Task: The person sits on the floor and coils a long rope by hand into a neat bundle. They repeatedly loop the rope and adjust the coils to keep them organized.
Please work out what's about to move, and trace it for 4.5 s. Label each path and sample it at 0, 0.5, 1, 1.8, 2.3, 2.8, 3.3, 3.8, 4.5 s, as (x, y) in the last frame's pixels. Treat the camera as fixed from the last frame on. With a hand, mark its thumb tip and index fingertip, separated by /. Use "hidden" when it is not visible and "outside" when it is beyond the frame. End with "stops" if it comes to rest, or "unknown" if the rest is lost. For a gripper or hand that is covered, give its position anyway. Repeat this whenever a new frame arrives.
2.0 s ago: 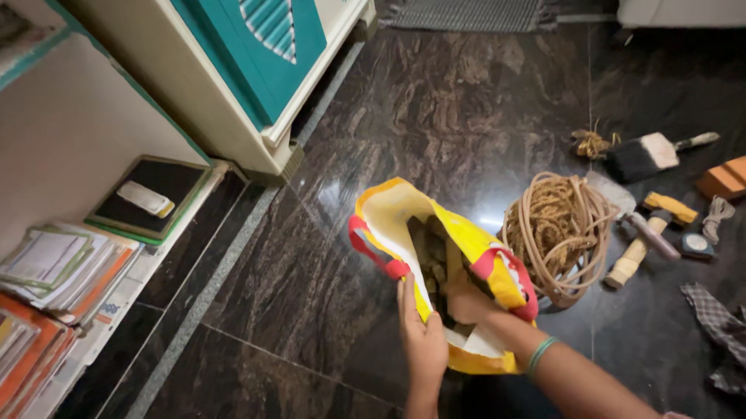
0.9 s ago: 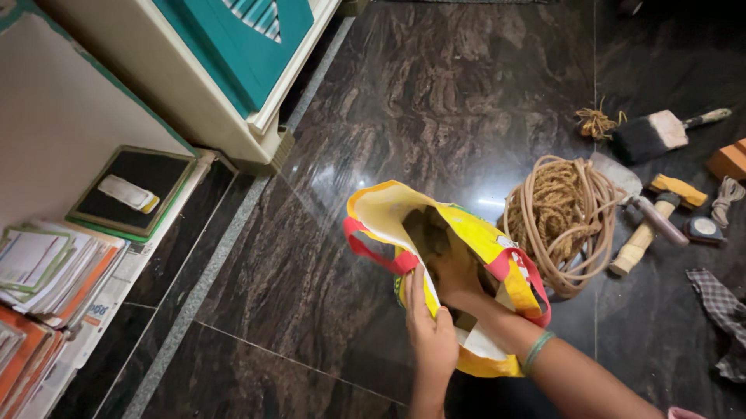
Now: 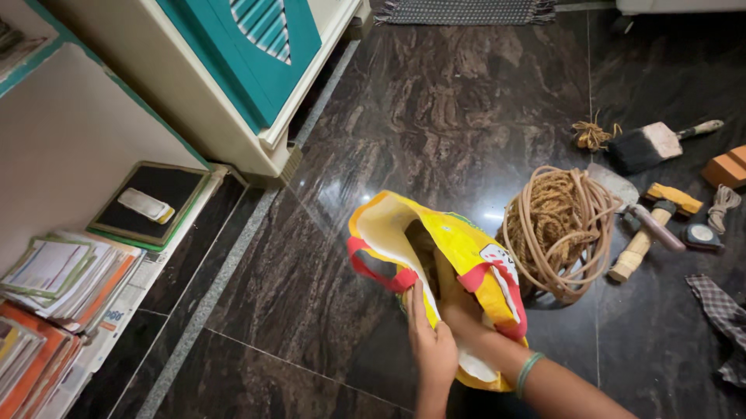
yellow bag with red handles: (443, 285) (439, 277) (441, 266) (377, 257) stops
smooth beige coiled rope: (561, 233) (561, 233) (561, 233) (561, 233) (561, 233) (561, 233) (528, 189) (552, 178) (629, 127)
brown jute rope bundle: (556, 223) (556, 223) (556, 223) (556, 223) (556, 223) (556, 223) (556, 223) (556, 223) (583, 152)
left hand: (435, 324)/(417, 282) (414, 300)/(400, 271) (396, 303)/(394, 272) (602, 339)/(595, 310) (522, 288)/(522, 286) (537, 264)/(524, 253) (559, 273)/(543, 261) (561, 267)/(551, 260) (547, 263)/(526, 263)
right hand: (422, 293)/(444, 255) (483, 235)/(496, 194) (504, 211)/(510, 193) (540, 243)/(529, 249) (581, 290)/(583, 293) (615, 274)/(645, 261) (546, 183)/(570, 182) (562, 206)/(573, 193) (627, 181)/(629, 154)

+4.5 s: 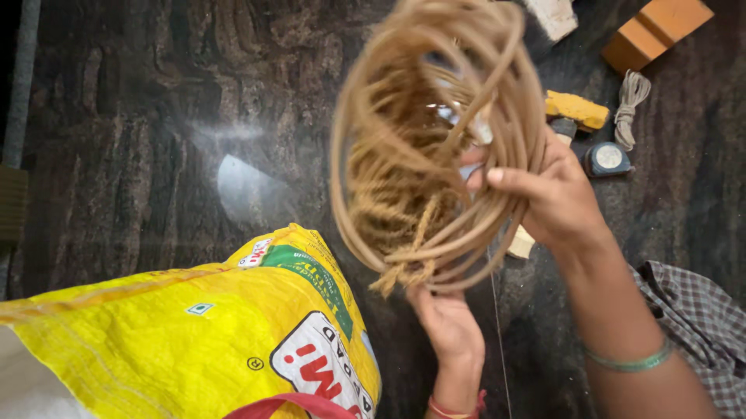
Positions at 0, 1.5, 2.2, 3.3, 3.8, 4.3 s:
smooth beige coiled rope: (441, 145) (452, 139) (518, 261) (526, 261) (583, 284) hidden
checkered cloth: (699, 332) (699, 332) (699, 332) (699, 332) (703, 333) outside
left hand: (426, 282)/(408, 272) (433, 262)/(425, 257) (439, 268)/(430, 261) (468, 311)/(445, 324) (465, 286)/(464, 286) (528, 242)/(535, 242)
right hand: (497, 167)/(495, 118) (509, 149)/(510, 133) (565, 308)/(574, 288) (540, 302)/(562, 285) (631, 299)/(649, 280) (639, 288)/(643, 262)

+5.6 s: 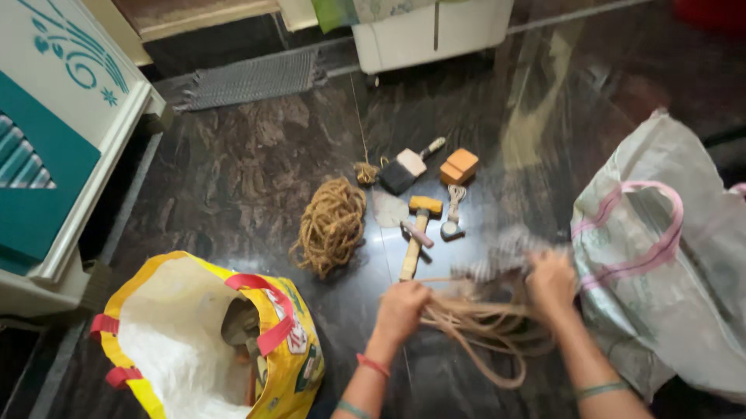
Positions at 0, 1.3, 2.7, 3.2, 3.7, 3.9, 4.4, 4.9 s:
smooth beige coiled rope: (484, 326) (467, 297) (485, 306) (484, 308) (451, 301) (463, 279) (488, 262) (439, 273)
checkered cloth: (513, 258) (527, 342) stops
left hand: (425, 299)/(430, 293) (448, 266)/(447, 246) (474, 254)/(472, 251) (457, 263)/(460, 258) (460, 237)/(460, 226) (480, 270)/(412, 232) (458, 280)/(446, 254) (371, 251)/(368, 245)
right hand: (535, 270)/(523, 253) (468, 287)/(474, 264) (499, 270)/(501, 258) (501, 285)/(493, 282) (477, 258)/(472, 244) (492, 236)/(486, 240) (548, 216)/(535, 227) (590, 223)/(578, 212)

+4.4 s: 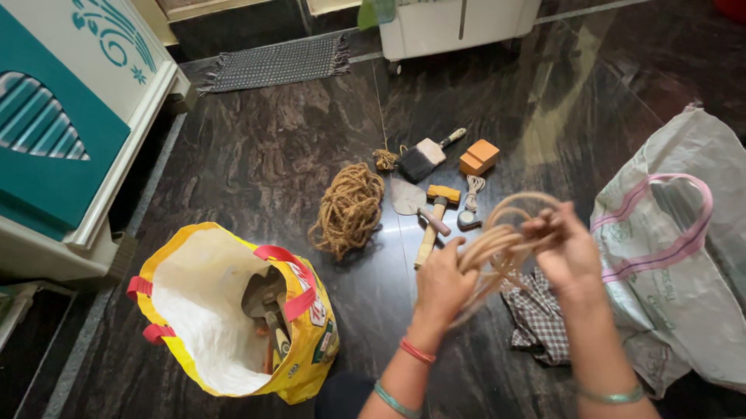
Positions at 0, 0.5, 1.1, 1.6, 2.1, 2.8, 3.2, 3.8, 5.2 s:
smooth beige coiled rope: (501, 250) (451, 259) (458, 263) (458, 285) (436, 277) (399, 240) (394, 248) (389, 251) (422, 249)
left hand: (470, 266)/(460, 241) (386, 234)/(382, 228) (451, 258)/(452, 240) (436, 257)/(435, 243) (389, 248)/(387, 234) (376, 233)/(371, 225) (355, 232)/(346, 227) (358, 235)/(352, 233) (376, 231)/(369, 226)
right hand: (564, 209)/(550, 219) (606, 219)/(594, 207) (478, 252)/(469, 242) (465, 307)/(460, 302) (522, 269)/(526, 256) (497, 284)/(497, 275) (578, 266)/(580, 277) (534, 270)/(531, 269) (509, 269)/(509, 255)

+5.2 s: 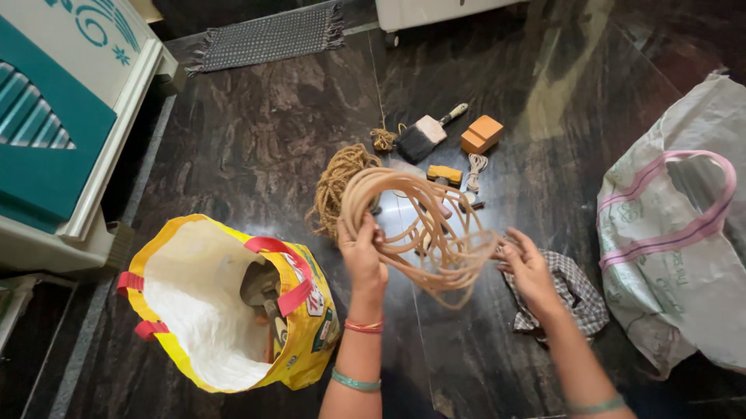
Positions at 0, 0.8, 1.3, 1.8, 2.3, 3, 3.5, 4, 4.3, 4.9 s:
smooth beige coiled rope: (417, 233) (362, 207) (365, 211) (379, 214) (393, 222) (368, 198) (346, 184) (405, 210) stops
left hand: (368, 216)/(361, 210) (322, 191)/(313, 195) (300, 206)/(308, 208) (307, 205)/(318, 211) (310, 210)/(320, 219) (278, 169)/(288, 177) (263, 170)/(277, 183) (321, 177)/(333, 188) (315, 184)/(325, 191) (302, 183)/(313, 188)
right hand: (507, 251)/(507, 236) (493, 285)/(488, 287) (566, 261)/(545, 265) (449, 257)/(464, 229) (445, 270)/(439, 252) (549, 306)/(551, 313) (544, 320)/(543, 326) (449, 275)/(464, 243) (445, 264)/(456, 239) (451, 261)/(449, 245)

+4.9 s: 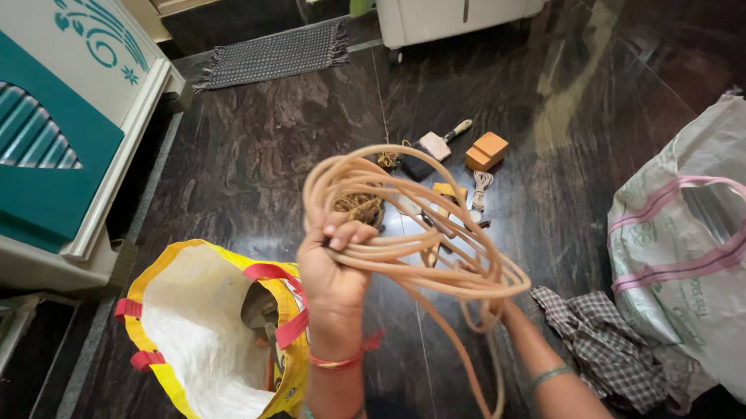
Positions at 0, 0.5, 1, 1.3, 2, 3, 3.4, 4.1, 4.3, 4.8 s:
smooth beige coiled rope: (410, 233) (346, 220) (366, 221) (406, 247) (422, 248) (340, 218) (356, 208) (383, 231) (382, 227) (375, 228)
left hand: (310, 209)/(321, 214) (236, 209)/(247, 213) (275, 206)/(284, 208) (329, 213)/(337, 221) (345, 222)/(351, 231) (305, 216)/(312, 221) (428, 219)/(389, 201) (503, 306)/(499, 319) (507, 295)/(505, 303) (476, 278)/(463, 271)
right hand: (463, 279)/(460, 262) (559, 328)/(565, 331) (563, 326)/(564, 336) (539, 322)/(544, 312) (483, 283)/(482, 280) (561, 264)/(554, 269) (566, 261)/(551, 264) (531, 277)/(552, 232) (512, 285)/(502, 273) (521, 309)/(509, 310)

